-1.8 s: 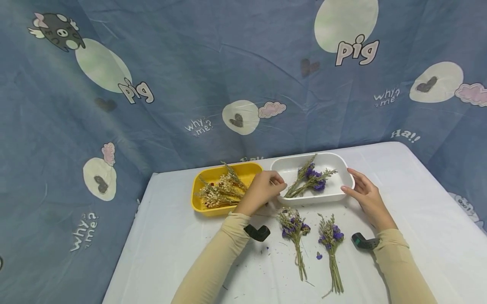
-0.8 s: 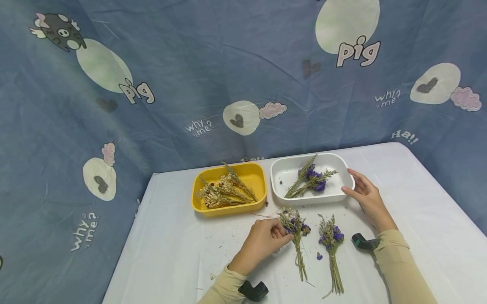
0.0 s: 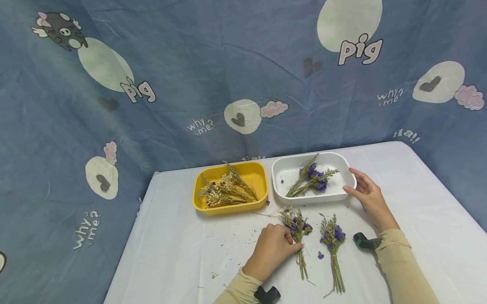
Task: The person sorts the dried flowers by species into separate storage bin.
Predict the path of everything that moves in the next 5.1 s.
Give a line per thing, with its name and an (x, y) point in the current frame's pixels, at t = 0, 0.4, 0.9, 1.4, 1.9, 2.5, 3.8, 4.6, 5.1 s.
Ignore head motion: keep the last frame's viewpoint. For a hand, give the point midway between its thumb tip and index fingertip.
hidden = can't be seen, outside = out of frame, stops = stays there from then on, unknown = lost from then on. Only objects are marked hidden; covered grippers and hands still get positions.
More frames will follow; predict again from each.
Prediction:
purple dried flower bunch: (298, 236) (290, 235) (290, 234) (290, 227) (284, 221) (281, 211) (284, 177) (297, 171) (305, 174)
left hand: (289, 245) (280, 239) (279, 238) (280, 231) (276, 226) (274, 215) (276, 181) (289, 174) (294, 181)

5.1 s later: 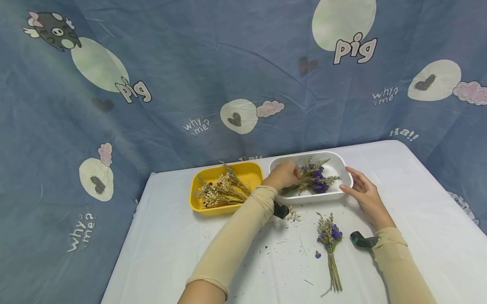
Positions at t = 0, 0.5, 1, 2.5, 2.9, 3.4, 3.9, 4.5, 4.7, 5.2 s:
left hand: (291, 181) (290, 180) (283, 176) (288, 179) (292, 192) (306, 227) (318, 247) (324, 256) (322, 254) (317, 250)

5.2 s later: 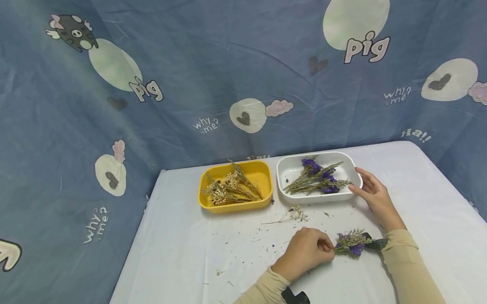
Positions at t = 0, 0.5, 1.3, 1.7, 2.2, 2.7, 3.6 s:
purple dried flower bunch: (338, 249) (333, 244) (314, 220) (307, 196) (310, 184) (313, 174) (311, 178)
left hand: (325, 250) (320, 245) (303, 222) (295, 201) (296, 184) (301, 176) (297, 182)

